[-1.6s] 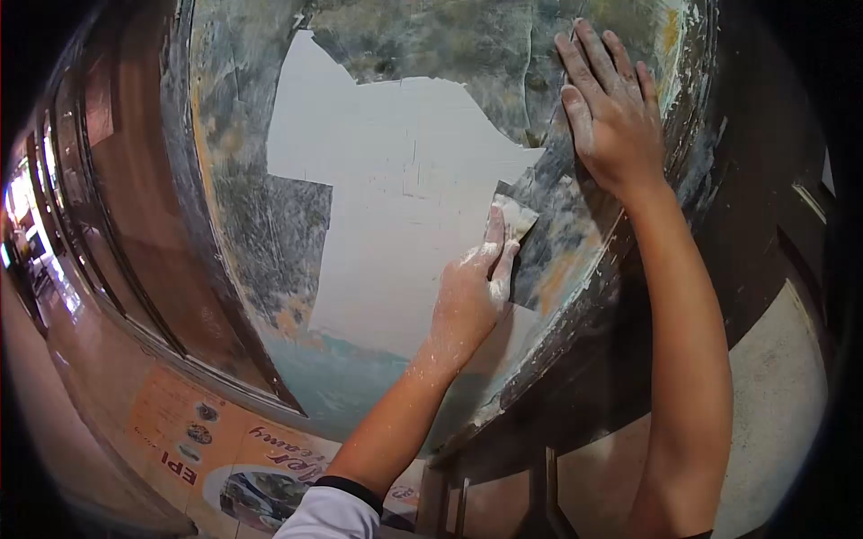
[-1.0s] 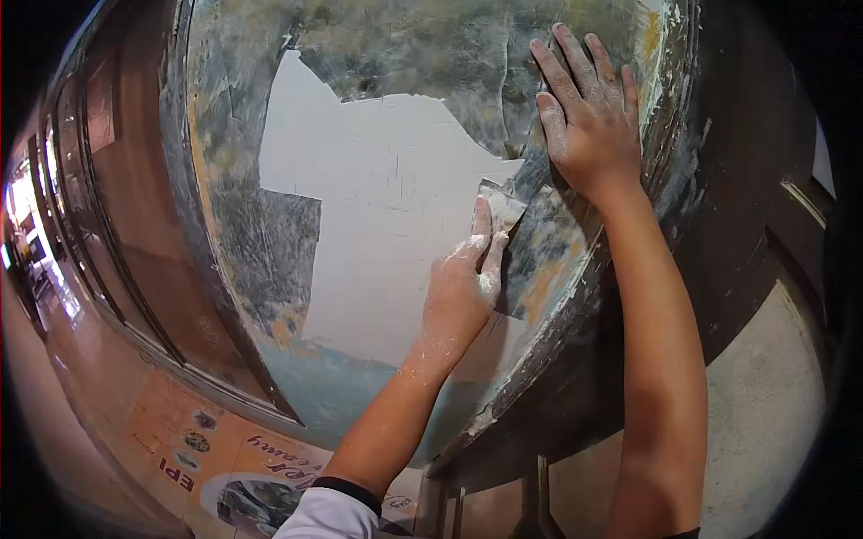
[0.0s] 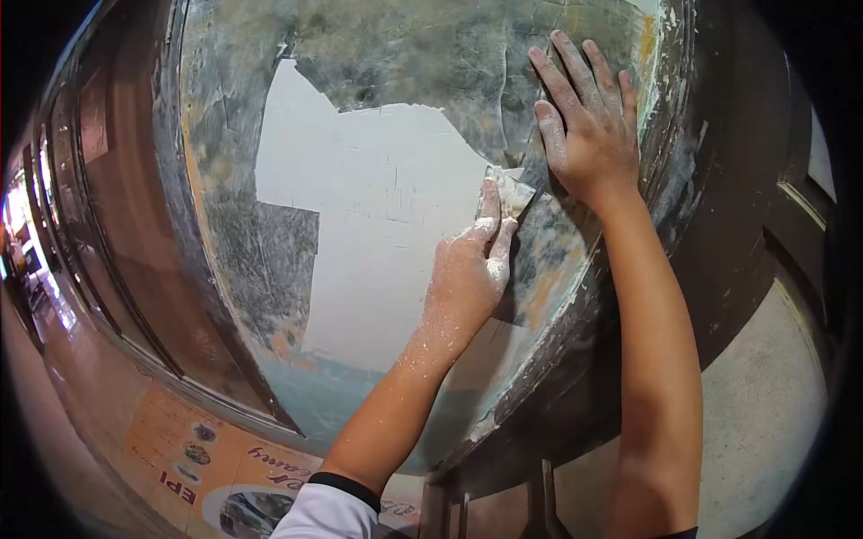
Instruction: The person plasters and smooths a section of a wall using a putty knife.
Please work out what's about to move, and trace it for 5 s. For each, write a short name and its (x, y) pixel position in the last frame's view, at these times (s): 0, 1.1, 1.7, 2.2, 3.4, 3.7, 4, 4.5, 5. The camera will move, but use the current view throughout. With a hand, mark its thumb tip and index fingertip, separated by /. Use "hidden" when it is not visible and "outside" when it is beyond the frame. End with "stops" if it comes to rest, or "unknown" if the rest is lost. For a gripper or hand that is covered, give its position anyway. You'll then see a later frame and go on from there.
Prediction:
metal putty knife with yellow handle: (503, 205) (505, 200) (505, 205) (471, 348) (485, 337) (485, 338) (488, 320) (482, 333) (486, 313)
left hand: (508, 231)/(484, 185) (509, 223)/(490, 175) (504, 232)/(488, 189) (471, 364)/(458, 328) (486, 355)/(472, 321) (484, 357)/(471, 321) (486, 341)/(472, 307) (481, 349)/(468, 316) (486, 334)/(471, 298)

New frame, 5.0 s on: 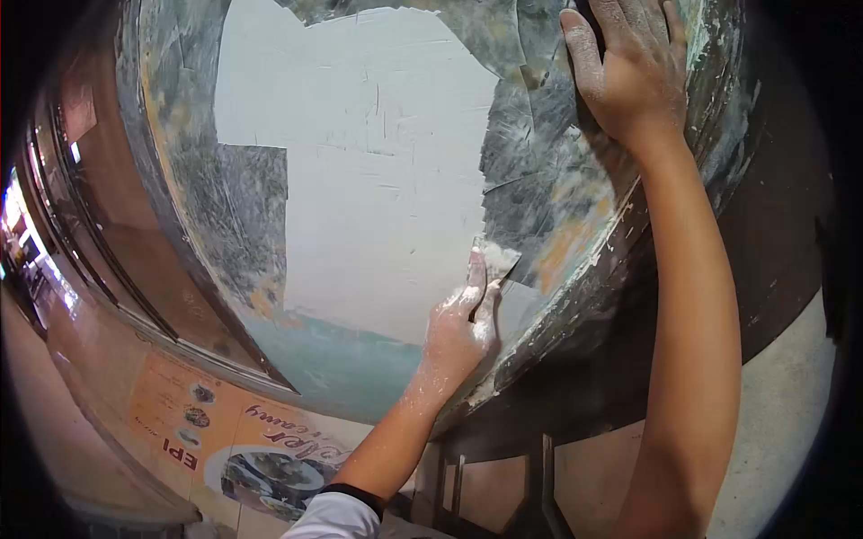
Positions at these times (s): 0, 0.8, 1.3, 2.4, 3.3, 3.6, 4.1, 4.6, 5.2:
metal putty knife with yellow handle: (491, 269) (492, 253) (499, 224) (504, 179) (508, 140) (509, 108) (499, 92) (485, 103) (467, 98)
left hand: (490, 294)/(473, 251) (496, 273)/(475, 230) (498, 254)/(476, 203) (504, 213)/(478, 155) (509, 174)/(478, 115) (514, 141)/(477, 84) (504, 127)/(465, 72) (488, 136)/(461, 100) (466, 131)/(435, 78)

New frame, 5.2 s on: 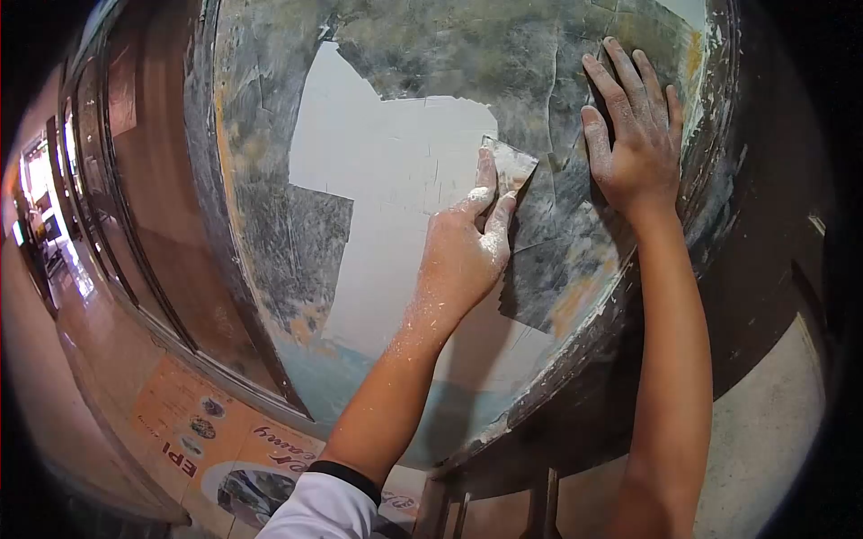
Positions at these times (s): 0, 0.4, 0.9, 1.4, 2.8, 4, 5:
metal putty knife with yellow handle: (506, 177) (502, 168) (497, 145) (484, 143) (456, 154) (433, 141) (413, 141)
left hand: (503, 204)/(481, 157) (502, 195)/(478, 155) (496, 169)/(470, 122) (479, 172)/(459, 131) (451, 183)/(434, 134) (430, 164)/(411, 122) (407, 166)/(394, 131)

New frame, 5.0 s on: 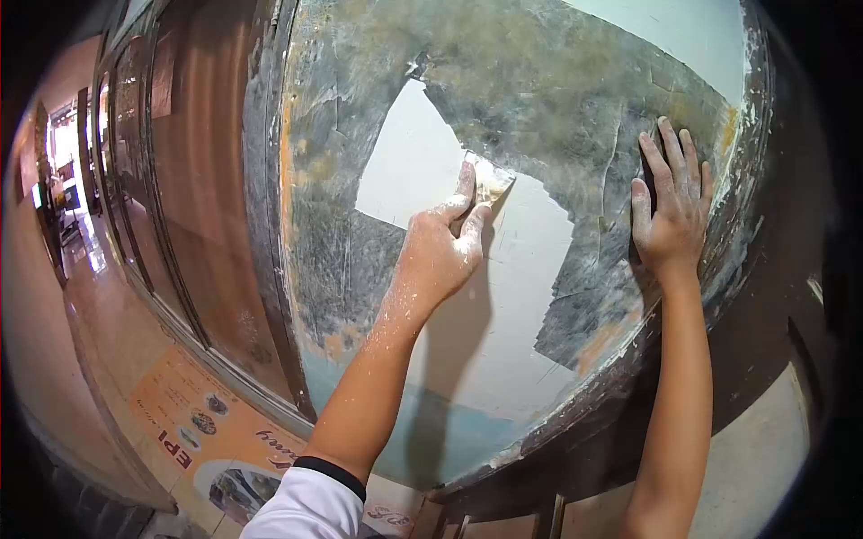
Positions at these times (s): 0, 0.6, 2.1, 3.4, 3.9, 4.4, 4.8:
metal putty knife with yellow handle: (484, 190) (479, 179) (584, 361) (548, 353) (546, 349) (548, 340) (543, 350)
left hand: (479, 213)/(466, 177) (472, 204)/(457, 167) (470, 284)/(527, 213) (450, 313)/(521, 216) (452, 340)/(494, 238) unknown
right hand: (643, 180)/(642, 135) (642, 180)/(640, 136) (581, 390)/(602, 338) (537, 367)/(557, 338) (532, 369)/(552, 336) (532, 361)/(553, 331) (526, 368)/(547, 337)

